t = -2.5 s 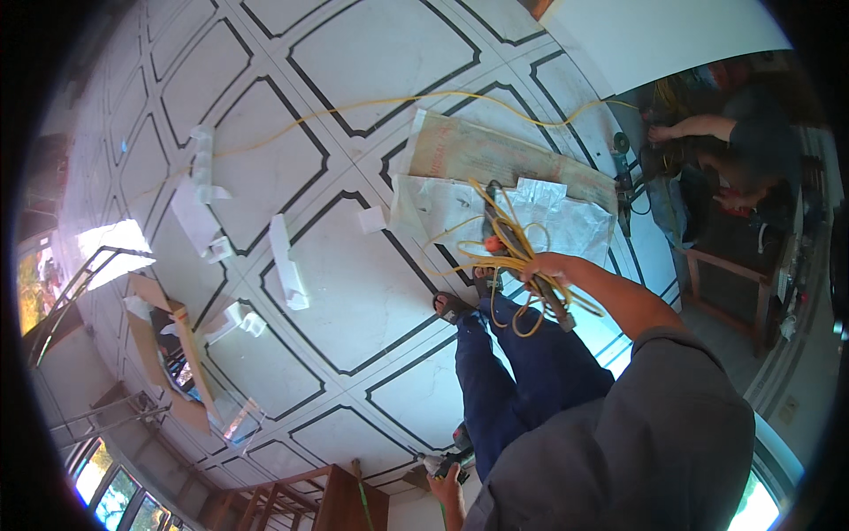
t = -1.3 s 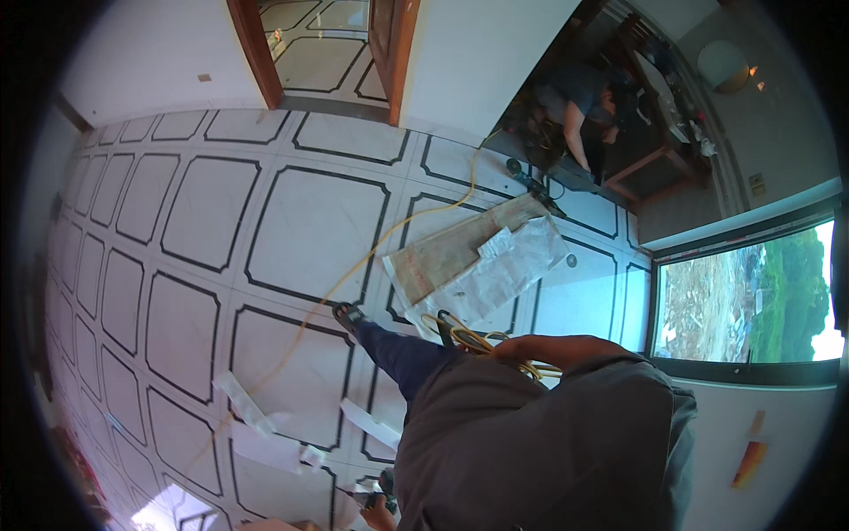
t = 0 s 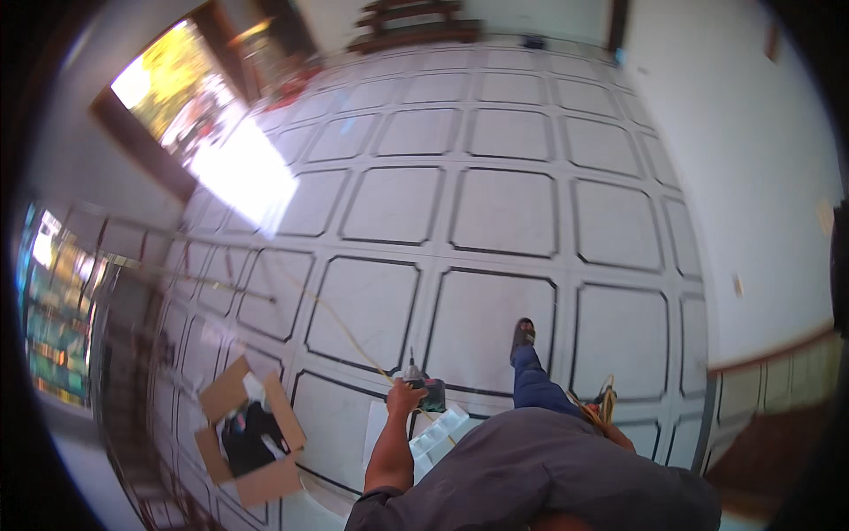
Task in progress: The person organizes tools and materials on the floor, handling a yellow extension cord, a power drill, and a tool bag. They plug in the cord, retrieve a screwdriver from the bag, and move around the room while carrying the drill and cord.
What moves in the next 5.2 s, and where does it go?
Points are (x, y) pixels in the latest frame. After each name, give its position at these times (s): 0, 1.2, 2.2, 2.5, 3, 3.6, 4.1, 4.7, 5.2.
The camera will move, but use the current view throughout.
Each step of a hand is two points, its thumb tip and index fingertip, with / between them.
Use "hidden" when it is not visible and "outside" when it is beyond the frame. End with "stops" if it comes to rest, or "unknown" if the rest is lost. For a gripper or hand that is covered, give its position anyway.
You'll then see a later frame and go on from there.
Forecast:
teal cordless drill: (422, 389) (319, 232) (262, 196) (238, 193) (220, 189) (196, 185) (192, 182) (178, 176) (180, 165)
power tool with coiled yellow cord: (601, 406) (426, 153) (294, 118) (285, 128) (243, 126) (230, 134) (219, 137) (212, 142) (198, 133)
left hand: (426, 396)/(400, 387) (322, 226)/(312, 243) (262, 191)/(256, 205) (237, 191)/(231, 201) (223, 184)/(224, 188) (195, 183)/(191, 191) (192, 179)/(190, 185) (178, 174)/(175, 180) (181, 163)/(178, 168)
right hand: (590, 424)/(588, 425) (429, 156)/(430, 160) (296, 116)/(298, 118) (285, 128)/(285, 131) (243, 125)/(244, 128) (229, 135)/(229, 137) (218, 139)/(218, 140) (211, 144)/(211, 146) (197, 132)/(198, 133)

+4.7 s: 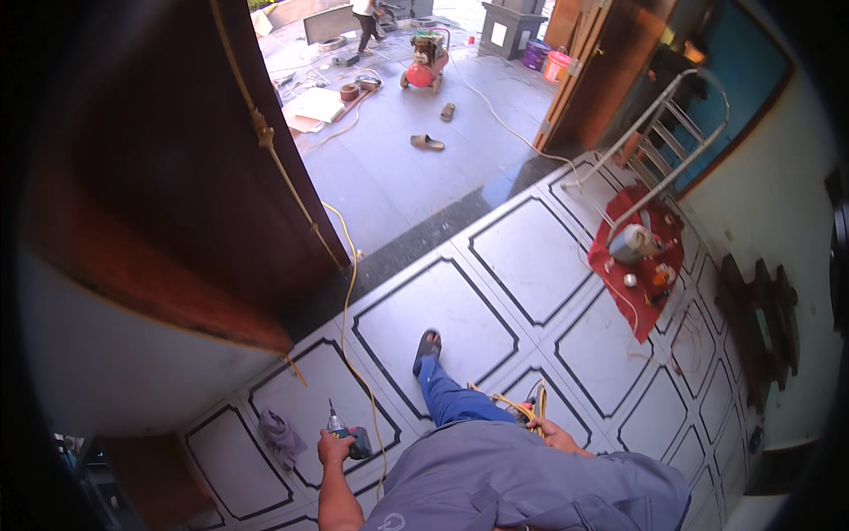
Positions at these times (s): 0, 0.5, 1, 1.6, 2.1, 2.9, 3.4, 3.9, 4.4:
teal cordless drill: (345, 434) (346, 306) (368, 169) (395, 116) (424, 83) (481, 42) (516, 37) (552, 34) (580, 38)
power tool with coiled yellow cord: (531, 409) (508, 273) (505, 164) (505, 121) (522, 99) (546, 71) (567, 67) (588, 69) (609, 66)
left hand: (352, 443)/(327, 436) (358, 313)/(335, 314) (375, 171)/(359, 173) (404, 116)/(387, 119) (429, 83)/(417, 84) (484, 43)/(475, 41) (517, 36)/(511, 35) (553, 33)/(548, 32) (581, 38)/(576, 37)
right hand: (528, 427)/(524, 428) (516, 300)/(512, 290) (501, 181)/(503, 173) (510, 123)/(509, 126) (518, 100)/(517, 101) (542, 70)/(541, 71) (561, 64)/(560, 65) (584, 66)/(583, 67) (605, 64)/(605, 65)

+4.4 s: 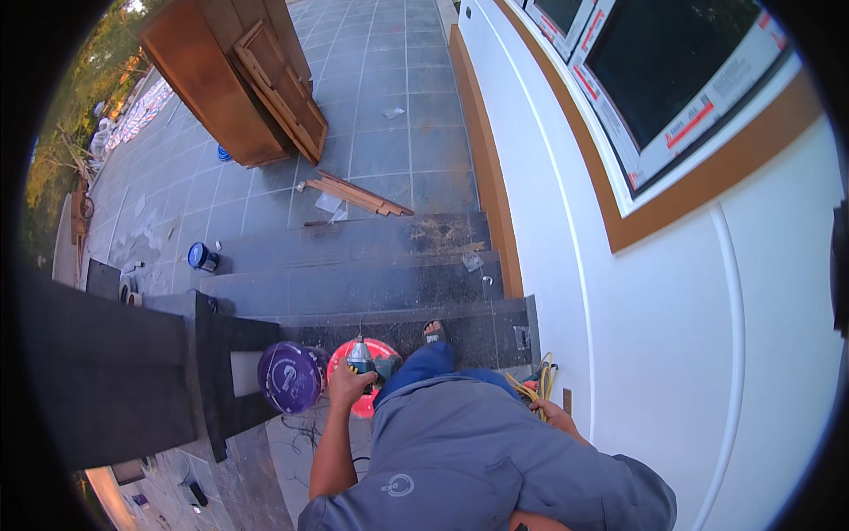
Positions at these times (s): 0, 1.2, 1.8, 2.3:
teal cordless drill: (366, 364) (365, 239) (344, 147) (355, 119)
power tool with coiled yellow cord: (539, 388) (473, 166) (444, 116) (431, 81)
left hand: (375, 377)/(352, 364) (373, 239)/(358, 248) (352, 145)/(339, 152) (361, 116)/(349, 124)
right hand: (533, 407)/(531, 410) (473, 178)/(472, 180) (444, 122)/(443, 125) (432, 84)/(432, 85)

